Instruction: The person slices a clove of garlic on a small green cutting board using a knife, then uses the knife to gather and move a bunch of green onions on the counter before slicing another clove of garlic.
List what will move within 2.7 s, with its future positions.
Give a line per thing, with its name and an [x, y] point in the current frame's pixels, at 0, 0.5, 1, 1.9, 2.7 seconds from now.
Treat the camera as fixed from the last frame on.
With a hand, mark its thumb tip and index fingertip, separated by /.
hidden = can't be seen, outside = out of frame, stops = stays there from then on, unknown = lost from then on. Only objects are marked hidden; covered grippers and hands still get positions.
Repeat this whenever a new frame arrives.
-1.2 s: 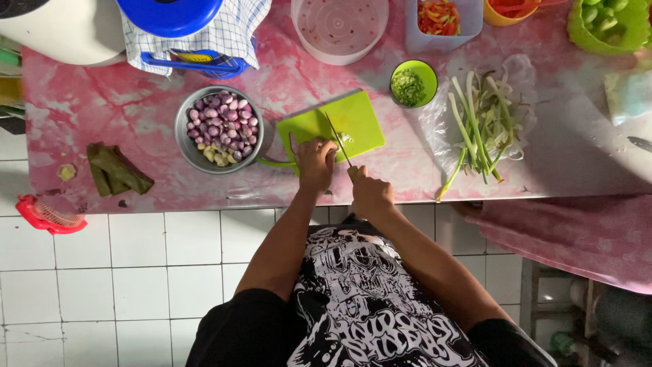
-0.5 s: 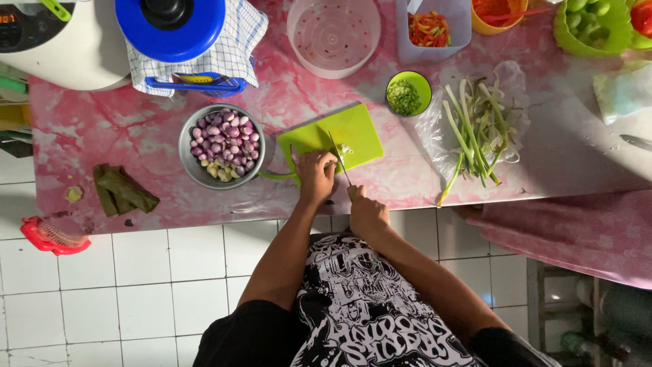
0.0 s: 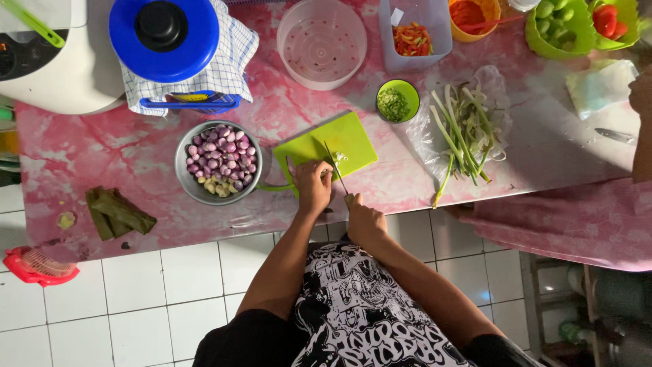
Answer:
kitchen knife: [337, 172] [355, 161] [365, 165] [351, 164] [349, 167]
green onion stalk: [289, 187] [287, 186] [290, 190] [300, 176] [297, 177]
small pile of pale slices: [340, 157] [354, 157] [366, 157] [365, 151] [365, 151]
left hand: [331, 174]/[331, 170] [331, 175]/[330, 172] [335, 180]/[333, 178] [343, 166]/[345, 160] [340, 167]/[344, 161]
right hand: [354, 221]/[360, 202] [362, 211]/[373, 192] [372, 215]/[382, 195] [366, 218]/[371, 197] [362, 217]/[368, 193]

